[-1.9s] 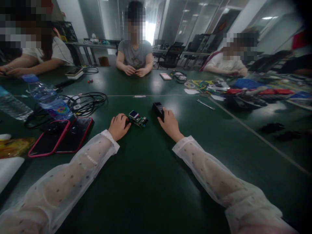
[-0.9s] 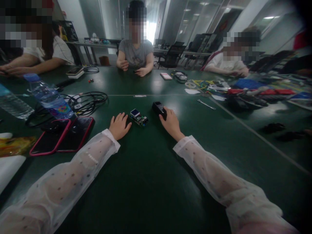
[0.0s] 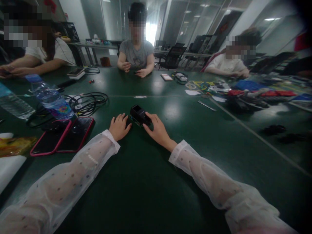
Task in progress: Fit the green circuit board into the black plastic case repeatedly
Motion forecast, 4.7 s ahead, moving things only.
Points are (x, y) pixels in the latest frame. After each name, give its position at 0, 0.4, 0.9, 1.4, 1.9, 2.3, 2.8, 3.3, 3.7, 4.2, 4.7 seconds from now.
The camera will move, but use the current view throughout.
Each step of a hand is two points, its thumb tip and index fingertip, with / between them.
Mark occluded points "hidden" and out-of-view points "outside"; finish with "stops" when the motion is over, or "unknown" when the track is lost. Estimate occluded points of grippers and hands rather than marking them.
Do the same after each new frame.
left hand: (131, 124)/(128, 117) (131, 123)/(127, 110) (131, 124)/(130, 110) stops

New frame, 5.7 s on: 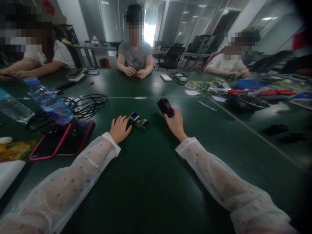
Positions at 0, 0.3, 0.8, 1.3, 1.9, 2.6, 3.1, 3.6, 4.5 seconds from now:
black plastic case: (166, 109) (163, 112) (163, 112) (163, 112) (163, 112) (141, 117) (139, 119) stops
left hand: (131, 126)/(130, 118) (131, 125)/(130, 119) (131, 125)/(130, 118) (131, 126)/(128, 119) (131, 125)/(130, 120) (131, 126)/(129, 120) (131, 125)/(129, 112) stops
right hand: (166, 114)/(171, 106) (163, 117)/(167, 109) (163, 118)/(167, 110) (163, 118)/(167, 110) (163, 118)/(167, 109) (144, 125)/(145, 115) (143, 128)/(143, 119) stops

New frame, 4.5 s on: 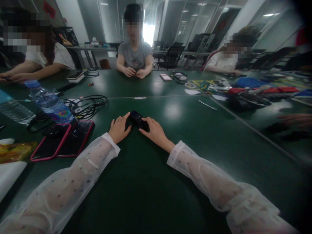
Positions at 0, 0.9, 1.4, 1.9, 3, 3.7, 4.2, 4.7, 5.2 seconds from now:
black plastic case: (139, 121) (139, 121) (138, 121) (140, 119) (163, 112) stops
left hand: (130, 126)/(129, 113) (131, 126)/(129, 113) (130, 126)/(129, 113) (130, 126)/(126, 114) (131, 126)/(130, 120) (131, 126)/(129, 119) (131, 126)/(129, 119) (131, 126)/(129, 119) (131, 125)/(127, 118)
right hand: (141, 129)/(142, 120) (141, 129)/(140, 117) (141, 130)/(140, 118) (143, 128)/(143, 115) (163, 117)/(166, 108) stops

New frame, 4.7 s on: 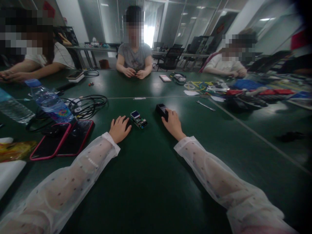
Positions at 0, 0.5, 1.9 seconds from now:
black plastic case: (162, 112) (162, 112) (138, 120)
left hand: (131, 126)/(129, 119) (130, 125)/(126, 118) (131, 125)/(127, 112)
right hand: (163, 118)/(166, 109) (163, 117)/(166, 109) (142, 128)/(140, 117)

